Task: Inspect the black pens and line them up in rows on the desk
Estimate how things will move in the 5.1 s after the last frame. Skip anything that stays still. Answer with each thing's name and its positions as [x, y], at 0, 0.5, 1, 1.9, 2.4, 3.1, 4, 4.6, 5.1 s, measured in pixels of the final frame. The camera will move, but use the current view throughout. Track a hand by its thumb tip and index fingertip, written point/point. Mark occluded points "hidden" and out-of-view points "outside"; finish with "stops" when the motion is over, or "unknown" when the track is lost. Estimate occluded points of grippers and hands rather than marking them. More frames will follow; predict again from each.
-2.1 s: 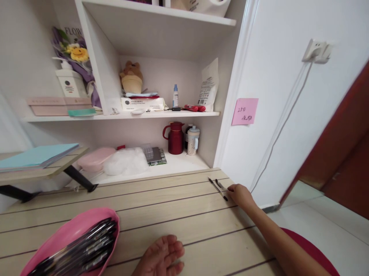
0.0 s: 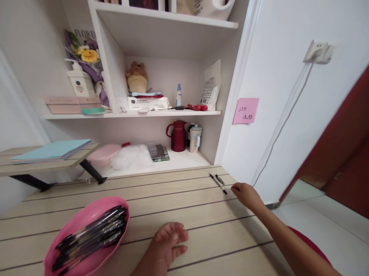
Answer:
clear and black pen cap: hidden hidden hidden [187, 226] [193, 220] [192, 224] [191, 225] [191, 225] [201, 213]
left hand: [179, 234]/[181, 229] [100, 214]/[108, 206] [94, 233]/[96, 232] [188, 254]/[189, 242] [183, 250]/[184, 237] [182, 247]/[180, 245] [181, 245]/[180, 245] [181, 245]/[179, 245] [181, 245]/[183, 242]
right hand: [234, 190]/[233, 195] [224, 270]/outside unknown

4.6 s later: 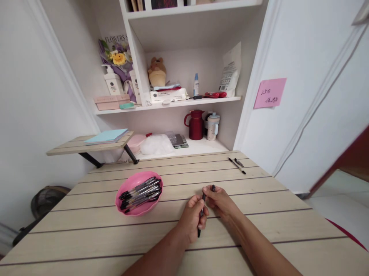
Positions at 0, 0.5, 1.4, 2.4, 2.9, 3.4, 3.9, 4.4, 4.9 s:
black gel pen: [201, 214] [202, 213] [204, 206] [204, 212] [204, 211] [204, 211] [204, 211] [204, 212] [197, 203]
clear and black pen cap: [213, 188] [221, 183] [226, 162] [227, 173] [228, 163] stops
left hand: [206, 199]/[204, 202] [206, 200]/[206, 201] [206, 199]/[209, 203] [207, 200]/[210, 202] [208, 200]/[210, 202] [208, 200]/[210, 203] [208, 200]/[211, 202] [206, 200]/[210, 203] [195, 193]/[194, 191]
right hand: [205, 188]/[206, 193] [210, 181]/[210, 182] [228, 166]/[227, 165] [232, 167]/[233, 168] [233, 167]/[232, 166] [235, 168]/[237, 170] [235, 170]/[236, 172] [239, 170]/[240, 173] [204, 218]/[207, 219]

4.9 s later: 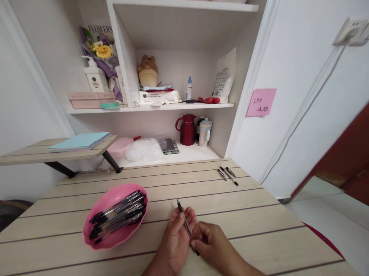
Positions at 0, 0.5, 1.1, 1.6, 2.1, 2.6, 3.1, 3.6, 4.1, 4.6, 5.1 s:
black gel pen: [187, 226] [220, 179] stops
black gel pen: hidden hidden hidden hidden hidden [179, 226] [195, 232] [197, 237] [194, 237] stops
clear and black pen cap: hidden hidden hidden hidden hidden [186, 202] [200, 206] [214, 199] [209, 203] stops
left hand: [185, 215]/[184, 211] [185, 215]/[189, 207] [190, 218]/[193, 211] [159, 201]/[163, 191] [117, 212]/[120, 207] [181, 227]/[182, 221] [200, 222]/[201, 223] [203, 229]/[205, 222] [201, 226]/[198, 218] [200, 225]/[197, 218] [198, 224]/[197, 218]
right hand: [195, 247]/[199, 248] [225, 184]/[224, 188] [225, 188]/[226, 191] [201, 250]/[201, 256] [196, 259]/[192, 252] [195, 211]/[188, 215] [199, 200]/[193, 208] [216, 192]/[213, 194] [198, 202]/[200, 208] [200, 201]/[198, 206] [198, 204]/[198, 205]

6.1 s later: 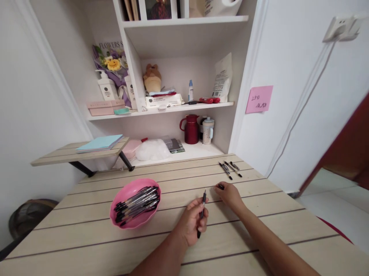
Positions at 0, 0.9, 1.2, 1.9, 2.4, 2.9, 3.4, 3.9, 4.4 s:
clear and black pen cap: [221, 186] [215, 189] [213, 178] [217, 168] stops
right hand: [215, 189]/[216, 192] [222, 185]/[218, 182] [220, 182]/[221, 183] [222, 171]/[223, 171] [229, 179]/[226, 180] [223, 172]/[223, 170] [222, 172]/[223, 170] [227, 170]/[227, 173] [222, 173]/[225, 175]

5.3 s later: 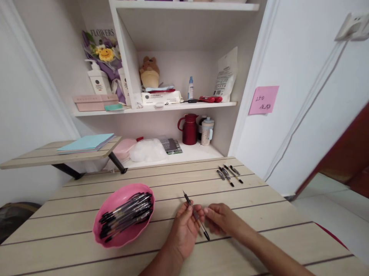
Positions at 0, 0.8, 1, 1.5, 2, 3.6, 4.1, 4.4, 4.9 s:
black gel pen: [197, 217] [218, 175] stops
black gel pen: hidden hidden hidden hidden hidden [215, 241] [209, 233] [211, 234] [208, 230]
clear and black pen cap: hidden hidden hidden hidden hidden [215, 214] [213, 210] [212, 207] [210, 203]
left hand: [195, 208]/[195, 206] [192, 206]/[196, 200] [194, 207]/[197, 202] [192, 209]/[196, 201] [162, 225]/[164, 209] [224, 235]/[220, 235] [216, 219]/[212, 221] [218, 222]/[214, 221] [216, 224]/[214, 222]
right hand: [208, 202]/[213, 212] [223, 181]/[223, 184] [222, 180]/[223, 183] [199, 222]/[196, 206] outside [214, 205]/[207, 208] [207, 196]/[209, 213] [207, 196]/[211, 211] [212, 197]/[206, 198]

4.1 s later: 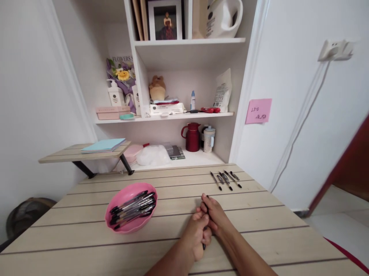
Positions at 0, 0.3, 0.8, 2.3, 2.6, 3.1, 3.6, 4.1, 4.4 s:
black gel pen: [205, 226] [206, 227] [204, 224] [203, 230] [204, 230] [203, 229] [205, 229] [208, 224] [215, 227]
clear and black pen cap: [208, 205] [207, 203] [206, 201] [215, 200] [215, 200] [217, 200] [226, 198] [222, 231] [228, 232]
right hand: [203, 194]/[205, 209] [204, 194]/[207, 208] [208, 195]/[203, 196] [207, 199]/[209, 202] [206, 199]/[208, 202] [208, 199]/[206, 201] [216, 194]/[214, 193] [212, 231]/[214, 232] [219, 234]/[220, 236]

